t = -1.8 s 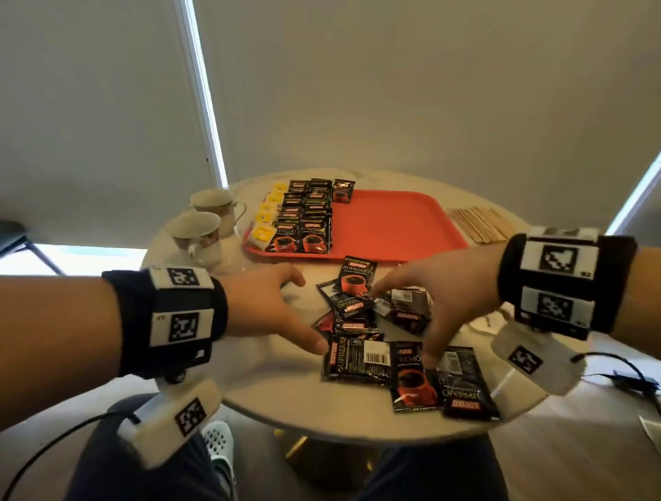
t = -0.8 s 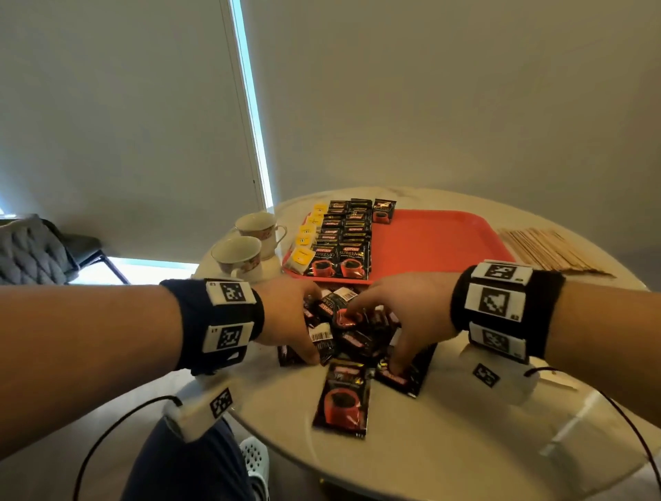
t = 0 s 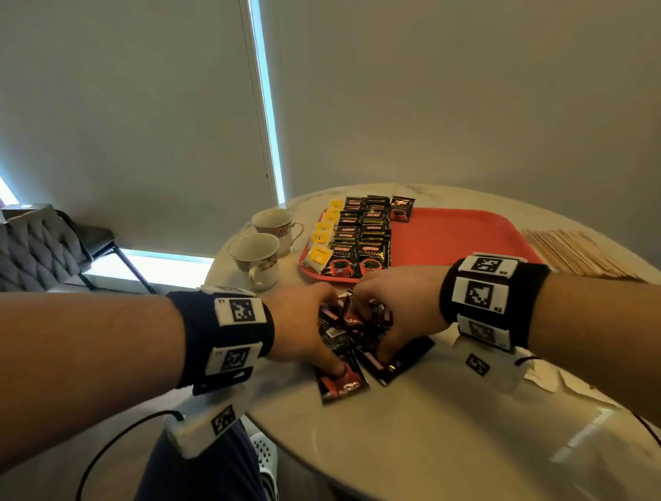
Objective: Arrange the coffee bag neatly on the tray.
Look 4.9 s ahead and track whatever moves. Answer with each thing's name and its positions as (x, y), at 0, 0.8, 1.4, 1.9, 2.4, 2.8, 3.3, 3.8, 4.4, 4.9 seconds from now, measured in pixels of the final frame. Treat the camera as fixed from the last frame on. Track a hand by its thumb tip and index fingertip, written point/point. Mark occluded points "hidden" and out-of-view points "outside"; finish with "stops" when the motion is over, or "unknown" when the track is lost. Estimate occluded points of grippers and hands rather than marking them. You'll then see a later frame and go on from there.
bunch of black coffee sachets: (356, 341) (356, 329) (357, 310) (376, 192) (359, 189) (348, 193) (348, 192) (346, 187) (329, 184) (336, 184)
black coffee sachet with red cup: hidden hidden hidden hidden hidden (364, 180) (372, 182) (393, 179) (381, 189) (370, 174)
left hand: (347, 374)/(341, 305) (329, 360)/(333, 301) (344, 305)/(338, 263) (385, 195)/(387, 194) (363, 190)/(366, 188) (351, 191)/(363, 189) (362, 197)/(365, 199) (368, 180)/(367, 186) (355, 179)/(349, 182) (362, 186)/(349, 186)
right hand: (377, 363)/(364, 320) (372, 348)/(366, 314) (358, 325)/(364, 287) (385, 195)/(399, 186) (367, 220)/(366, 196) (364, 222)/(363, 189) (368, 199)/(375, 187) (384, 178)/(385, 179) (398, 193)/(404, 190) (374, 197)/(377, 196)

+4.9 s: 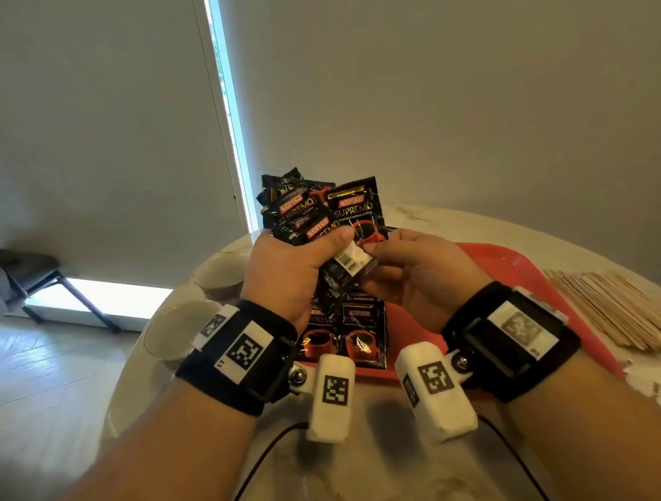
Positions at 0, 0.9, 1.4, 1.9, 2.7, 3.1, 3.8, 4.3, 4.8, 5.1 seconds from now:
black coffee sachet with red cup: (357, 212) (422, 218) (395, 249) (391, 251) (391, 251) (391, 251) (391, 251) (391, 251) (391, 251) hidden
black coffee sachet with red cup: hidden hidden hidden hidden (350, 253) (357, 222) (362, 238) (354, 226) (414, 240) (396, 253)
left hand: (347, 232)/(330, 226) (342, 241)/(328, 233) (340, 240)/(324, 234) (341, 241)/(326, 236) (363, 235)/(350, 233) (341, 255)/(340, 241) (355, 255)/(355, 239) (346, 241)/(340, 231) (333, 232)/(327, 233) (329, 232)/(326, 233)
right hand: (365, 246)/(368, 244) (429, 232)/(430, 227) (407, 257)/(410, 255) (409, 236)/(403, 233) (346, 260)/(360, 251) (365, 251)/(378, 241) (362, 216)/(371, 217) (362, 220)/(364, 224) (426, 249)/(423, 246) (410, 261)/(412, 260)

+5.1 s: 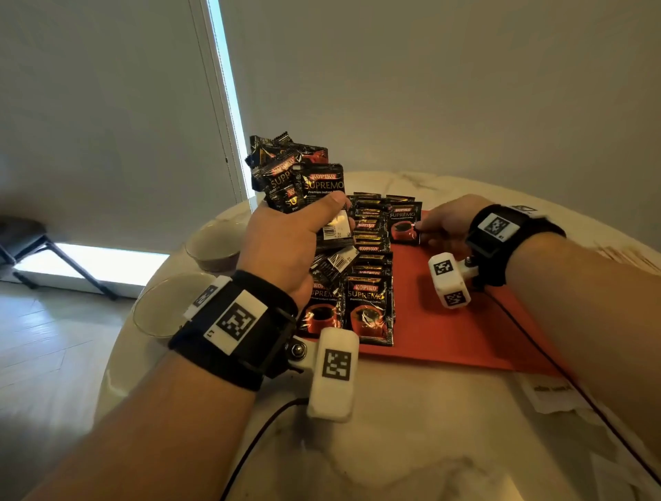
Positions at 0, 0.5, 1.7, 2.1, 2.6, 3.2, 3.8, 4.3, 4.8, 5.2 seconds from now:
bunch of black coffee sachets: (305, 189) (308, 192) (309, 187) (324, 182) (318, 181) (304, 184) (313, 184) (317, 189) (288, 173) (312, 177)
black coffee sachet with red cup: (324, 193) (328, 193) (399, 195) (390, 220) (391, 212) (441, 194) (407, 232) (414, 240) stops
black coffee sachet with red cup: hidden hidden hidden hidden hidden hidden hidden hidden (371, 221) (362, 193)
left hand: (335, 200)/(331, 200) (343, 202)/(335, 199) (315, 168)/(321, 204) (362, 214)/(352, 192) (357, 216)/(349, 196) (337, 193)/(329, 197) (347, 199)/(338, 200) (352, 203)/(342, 204) (304, 170)/(326, 167) (333, 186)/(341, 185)
right hand: (419, 232)/(420, 231) (416, 226)/(418, 229) (372, 213)/(361, 173) (370, 201)/(367, 199) (392, 155)/(375, 185) (443, 209)/(438, 200) (420, 241)/(423, 237) (423, 209)/(430, 215) (368, 230)/(386, 222) (371, 219)/(386, 209)

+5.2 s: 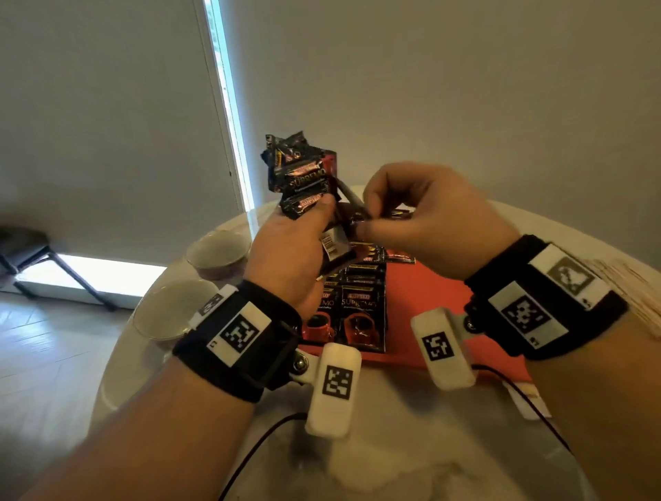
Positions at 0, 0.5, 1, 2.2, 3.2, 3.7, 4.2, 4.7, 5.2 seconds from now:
bunch of black coffee sachets: (308, 189) (312, 190) (320, 195) (313, 199) (319, 200) (329, 206) (321, 202) (309, 200) (308, 199)
black coffee sachet with red cup: (353, 205) (368, 201) (379, 213) (400, 248) hidden hidden hidden (399, 249) hidden
black coffee sachet with red cup: hidden hidden hidden hidden (370, 209) (380, 215) (371, 206) (427, 181) (402, 253)
left hand: (327, 198)/(335, 197) (349, 227)/(352, 204) (363, 238)/(356, 216) (326, 212)/(342, 216) (325, 207)/(329, 204) (359, 236)/(355, 213) (352, 226)/(351, 210) (328, 217)/(334, 215) (323, 223)/(326, 213)
right hand: (362, 229)/(375, 219) (366, 227)/(374, 174) (385, 182)/(394, 199) (415, 254)/(418, 251) (379, 232)/(367, 210) (367, 225)/(368, 217) (388, 172)/(372, 197) (436, 200)/(429, 191) (419, 261)/(421, 258)

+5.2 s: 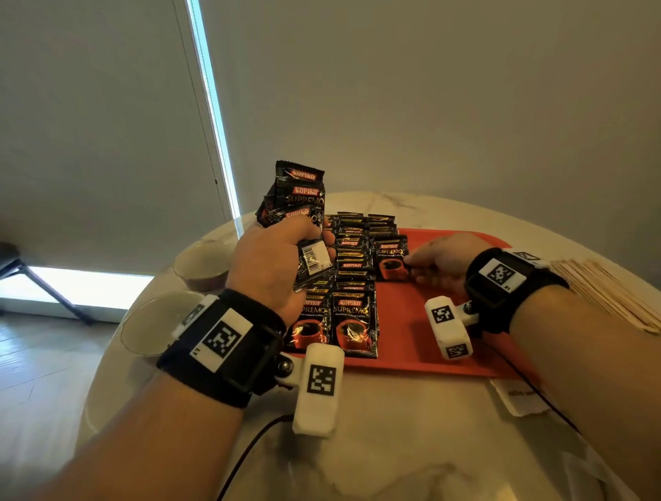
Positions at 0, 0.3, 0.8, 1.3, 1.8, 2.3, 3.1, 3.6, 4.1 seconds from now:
bunch of black coffee sachets: (297, 209) (300, 209) (310, 212) (332, 216) (328, 217) (323, 217) (309, 209) stops
black coffee sachet with red cup: hidden hidden hidden (368, 240) (382, 224) (373, 232) (393, 268) stops
left hand: (313, 232)/(316, 221) (313, 234)/(320, 222) (325, 220)/(329, 214) (337, 214)/(348, 217) (358, 244)/(352, 225) (350, 250)/(346, 229) (320, 221)/(321, 219) (320, 225)/(324, 223) (324, 226)/(322, 223)
right hand: (406, 266)/(408, 263) (403, 267)/(406, 268) (382, 232)/(392, 232) (339, 279)/(350, 254) (367, 244)/(360, 219) (402, 192)/(375, 215) (412, 278)/(412, 274) (408, 277)/(409, 278) (414, 266)/(405, 261)

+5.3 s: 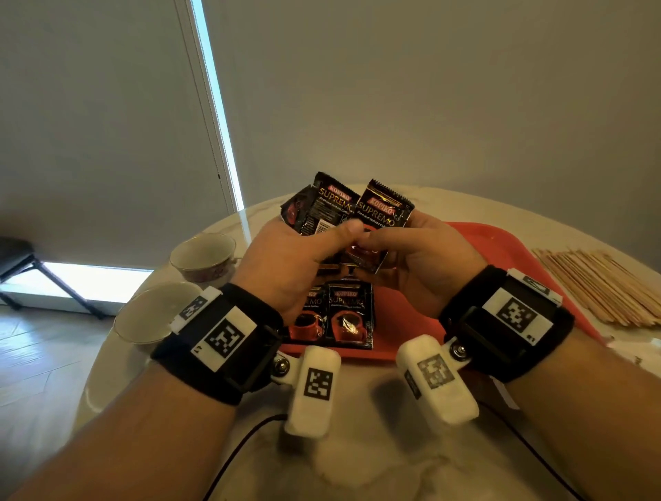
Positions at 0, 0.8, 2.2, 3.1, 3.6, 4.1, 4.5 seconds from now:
bunch of black coffee sachets: (320, 209) (310, 207) (316, 218) (316, 219) (323, 223) (304, 223) (306, 222)
black coffee sachet with red cup: (376, 222) (358, 216) (392, 273) (392, 273) (392, 273) (392, 273) hidden
black coffee sachet with red cup: hidden hidden (325, 204) (366, 236) (378, 243) (409, 243) (394, 282)
left hand: (356, 225)/(349, 218) (340, 227)/(338, 216) (322, 214)/(335, 214) (347, 240)/(349, 225) (362, 251)/(360, 222) (322, 212)/(326, 212) (318, 206)/(321, 207)
right hand: (360, 241)/(355, 221) (362, 237)/(357, 227) (416, 252)/(419, 256) (370, 256)/(362, 222) (389, 192)/(372, 215) (418, 252)/(426, 245) (410, 286)/(413, 284)

